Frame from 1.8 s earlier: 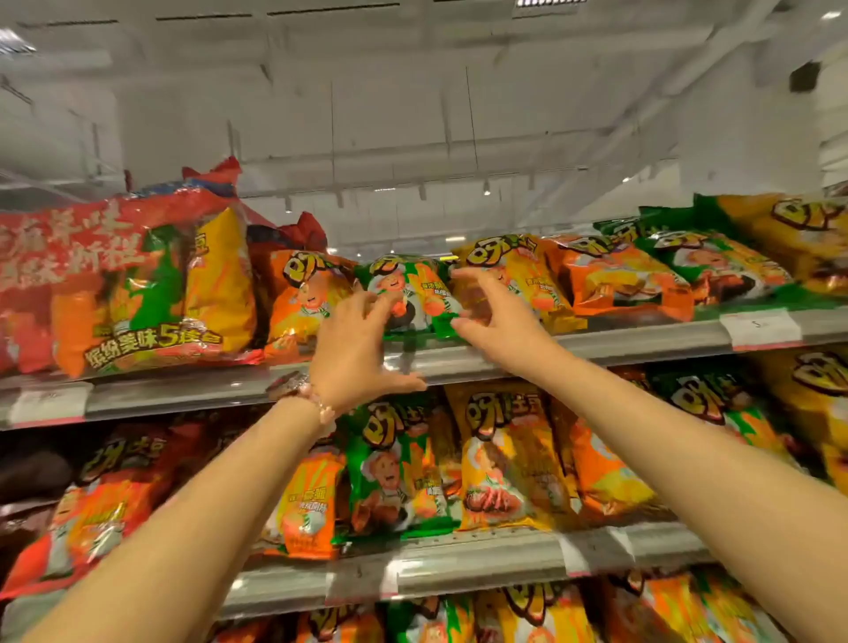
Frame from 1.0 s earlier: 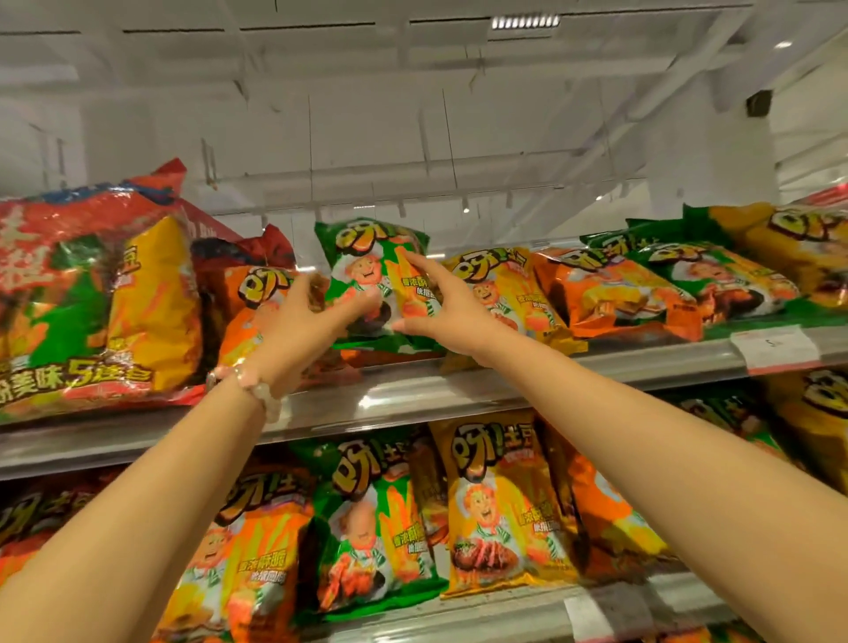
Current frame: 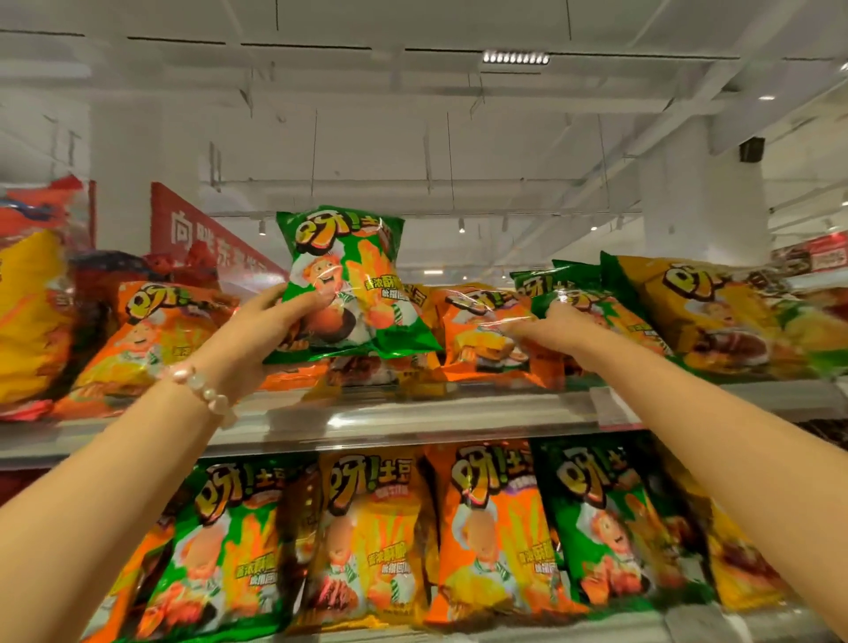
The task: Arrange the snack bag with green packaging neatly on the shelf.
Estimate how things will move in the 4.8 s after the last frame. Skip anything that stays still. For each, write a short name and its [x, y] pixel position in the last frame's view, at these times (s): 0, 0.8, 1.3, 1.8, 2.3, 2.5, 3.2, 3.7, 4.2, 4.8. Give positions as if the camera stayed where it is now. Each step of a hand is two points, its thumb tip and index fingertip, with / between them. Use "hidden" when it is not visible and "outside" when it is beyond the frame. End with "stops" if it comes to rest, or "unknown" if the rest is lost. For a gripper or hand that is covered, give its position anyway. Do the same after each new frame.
green snack bag: [351, 282] [296, 284] [143, 269] [126, 283] [297, 277] [395, 281] [739, 251] outside outside [706, 255]
orange snack bag: [490, 331] [494, 263] [318, 258] [289, 319] [284, 315] stops
yellow snack bag: [702, 316] [702, 316] [702, 316] [702, 316] [702, 316] [702, 316] [702, 316] [719, 307] [715, 239] [527, 261]
left hand: [336, 289]/[330, 285] [278, 294]/[266, 285] [102, 280]/[116, 273] [84, 291]/[105, 285] [274, 292]/[280, 283] [382, 293]/[374, 278] [757, 296]/[662, 261] [777, 345]/[700, 283] [773, 287]/[711, 233] [575, 295]/[519, 237]
right hand: [503, 328]/[535, 333] [510, 268]/[534, 253] [316, 256]/[346, 239] [277, 320]/[312, 307] [318, 243]/[363, 223] [403, 284]/[439, 239] [768, 247]/[762, 211] outside outside [745, 259]/[744, 230]

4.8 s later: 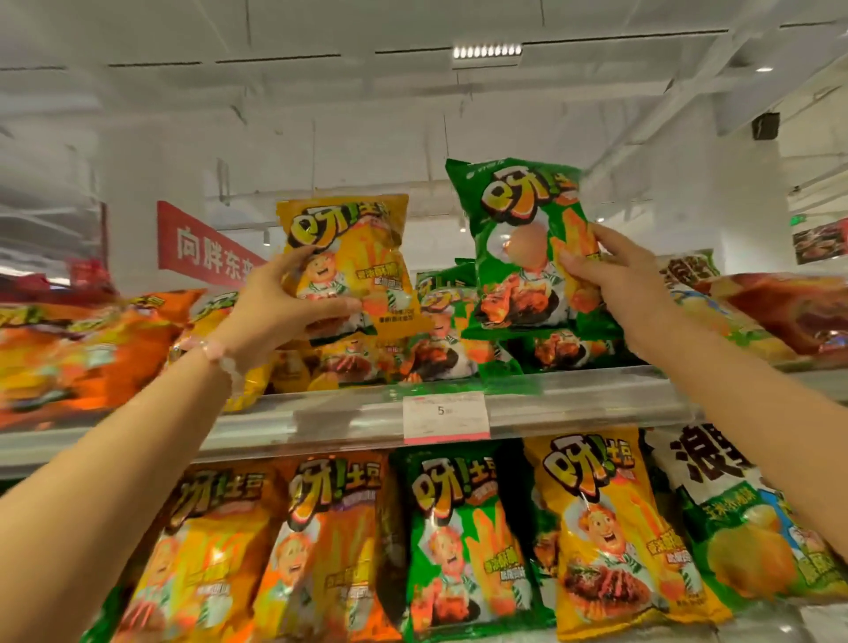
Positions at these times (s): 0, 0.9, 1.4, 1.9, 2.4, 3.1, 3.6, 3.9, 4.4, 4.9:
green snack bag: [527, 249] [549, 251] [560, 304] [551, 311] [551, 309] [564, 303] stops
yellow snack bag: [351, 265] [332, 333] [338, 348] stops
yellow snack bag: [612, 530] [612, 530] [612, 530] [612, 530] [612, 530] [590, 512] [586, 512] [598, 509] [524, 530] [468, 536]
orange snack bag: [325, 550] [325, 550] [325, 550] [325, 550] [325, 550] [325, 550] [325, 550] [325, 550] [339, 571] [281, 560]
left hand: [358, 300]/[327, 241] [431, 358]/[403, 282] [499, 408]/[482, 321] [499, 407]/[482, 320] [499, 402]/[480, 322] outside/[496, 521] outside/[491, 521] outside/[490, 517] [381, 577]/[300, 490] [348, 572]/[274, 481]
right hand: [562, 251]/[569, 220] [568, 250]/[580, 220] [587, 299]/[588, 282] [589, 305]/[602, 295] [603, 313]/[625, 286] [584, 584]/[615, 469] [601, 600]/[606, 487] [608, 587]/[627, 500] [523, 627]/[543, 518] [447, 625]/[483, 518]

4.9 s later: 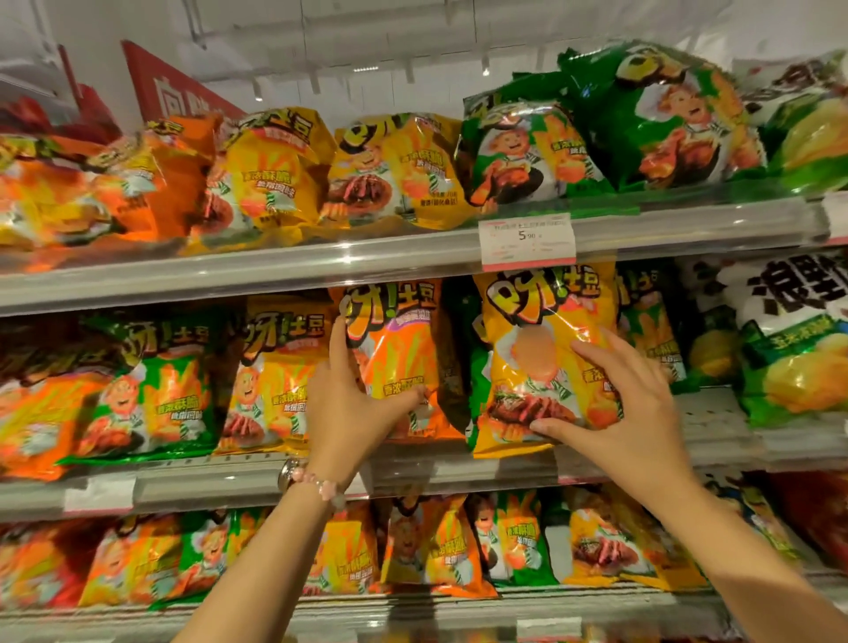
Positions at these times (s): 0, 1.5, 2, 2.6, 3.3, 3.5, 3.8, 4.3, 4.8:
yellow snack bag: [543, 358] [400, 364] stops
orange snack bag: [395, 358] [239, 378] [259, 376] [251, 373] [211, 370] [213, 372] [221, 370] [184, 384] [184, 384]
green snack bag: [152, 384] [152, 384] [152, 384] [81, 387] outside [4, 420] [52, 415] [244, 399] [402, 377]
left hand: [426, 389]/[343, 314] [233, 424]/[173, 349] [179, 441]/[131, 356] [83, 454]/[16, 355] outside outside [21, 509]/outside [218, 504]/[188, 375] [406, 476]/[358, 338]
right hand: [535, 423]/[567, 338] [217, 464]/[258, 367] [230, 449]/[270, 367] [209, 434]/[247, 357] [142, 425]/[200, 387] [149, 437]/[201, 382] [155, 427]/[196, 378] [195, 455]/[285, 364] [392, 417]/[448, 340]

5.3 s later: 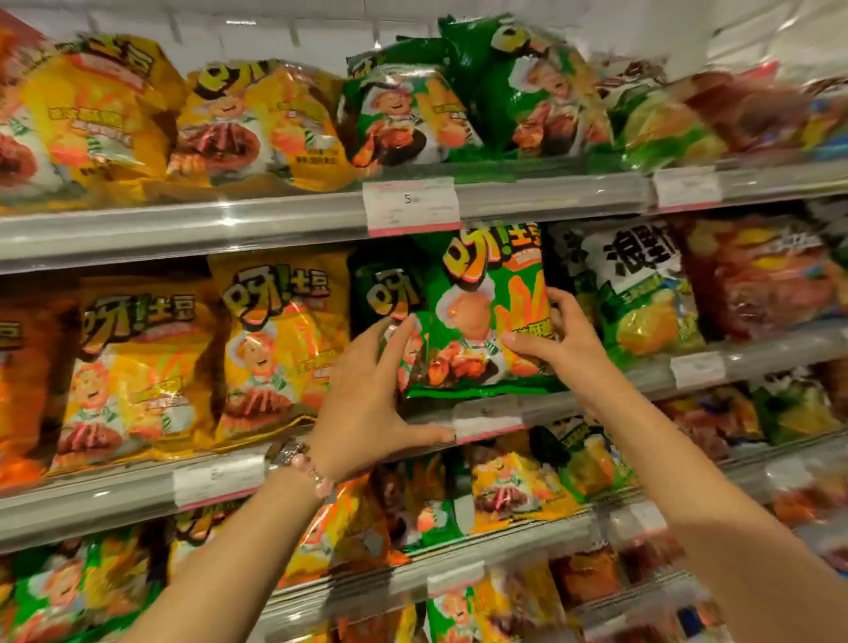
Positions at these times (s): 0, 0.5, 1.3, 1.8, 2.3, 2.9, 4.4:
green snack bag: [484, 312] [527, 302] [519, 303] [523, 297] [524, 304] stops
yellow snack bag: [514, 483] [514, 483] [514, 483] [514, 483] [514, 483] [495, 479] [429, 508]
orange snack bag: [342, 533] [342, 533] [342, 533] [342, 533] [342, 533] [342, 533] [334, 515]
left hand: [456, 435]/[414, 312] [476, 436]/[443, 325] [473, 438]/[443, 329] [466, 434]/[449, 348] [477, 508]/[465, 477] [441, 557]/[436, 475] [353, 532]/[298, 509]
right hand: [501, 336]/[530, 290] [551, 329]/[560, 287] [546, 335]/[570, 294] [539, 341]/[562, 297] [527, 470]/[520, 459] [493, 498]/[512, 462] [419, 532]/[457, 456]

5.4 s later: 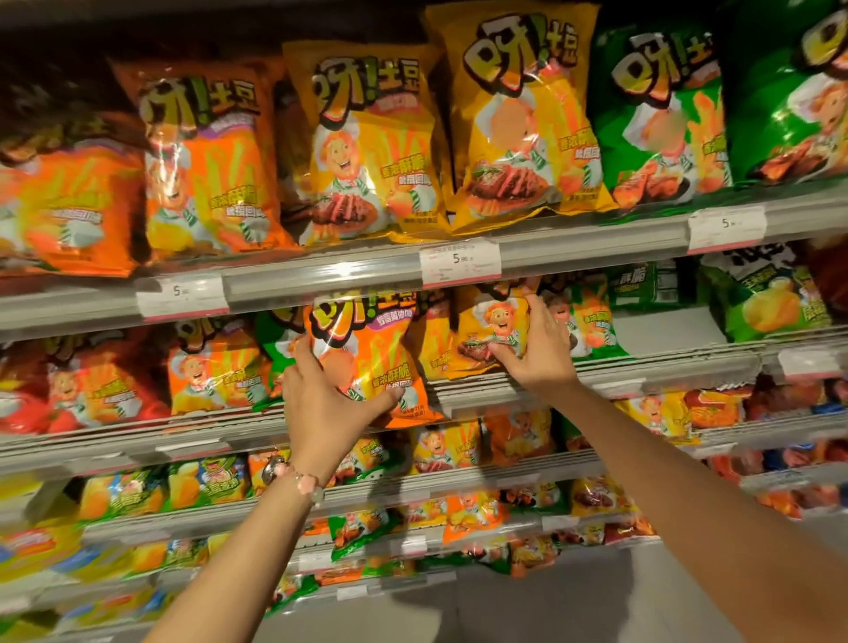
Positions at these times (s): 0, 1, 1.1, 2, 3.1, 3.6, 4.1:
orange snack bag: [371, 358] [393, 351] [403, 356] [413, 353] [309, 351] [307, 354] [305, 357]
green snack bag: [281, 347] [281, 347] [281, 347] [305, 353] [190, 417] [291, 401] [436, 385]
left hand: [402, 387]/[310, 330] [412, 395]/[344, 328] [373, 379]/[317, 334] [306, 359]/[270, 353] [179, 474]/[158, 449] [275, 458]/[256, 426] [437, 440]/[408, 393]
right hand: [490, 340]/[526, 290] [410, 371]/[430, 336] [416, 368]/[437, 333] [428, 365]/[449, 326] [314, 354]/[337, 324] [287, 390]/[335, 340] [441, 392]/[473, 329]

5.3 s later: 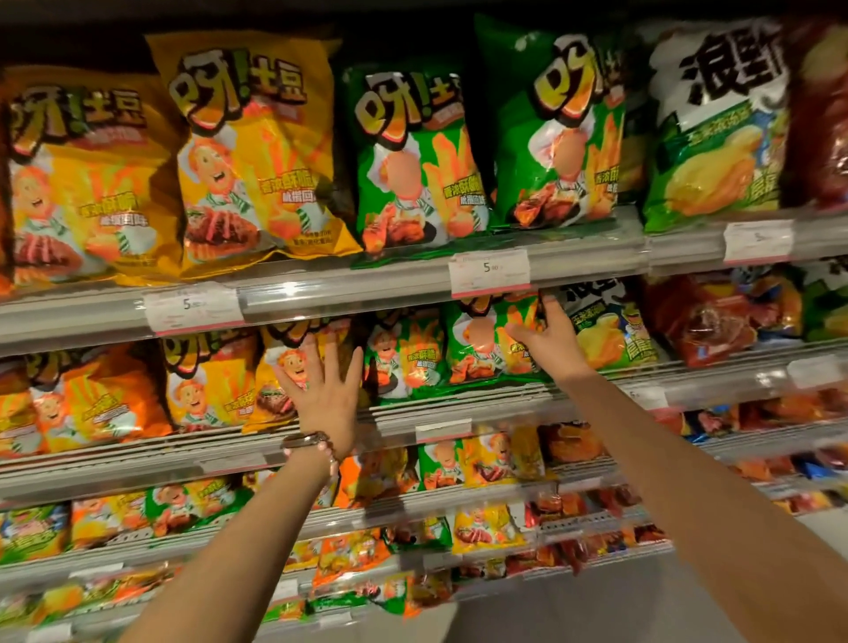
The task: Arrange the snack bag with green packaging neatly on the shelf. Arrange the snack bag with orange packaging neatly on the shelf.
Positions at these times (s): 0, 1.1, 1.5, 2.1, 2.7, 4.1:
yellow snack bag: [504, 455] [504, 455] [504, 455] [503, 453] [502, 451] [388, 478]
orange snack bag: [374, 477] [374, 477] [374, 477] [374, 477] [384, 471] [270, 528]
left hand: [341, 408]/[353, 342] [333, 408]/[356, 348] [409, 462]/[407, 420] [387, 497]/[397, 447] [400, 493]/[371, 454] [283, 567]/[251, 520]
right hand: [505, 324]/[531, 296] [458, 377]/[491, 329] [467, 401]/[490, 365] [467, 467]/[512, 426] [476, 470]/[515, 427] [361, 500]/[412, 446]

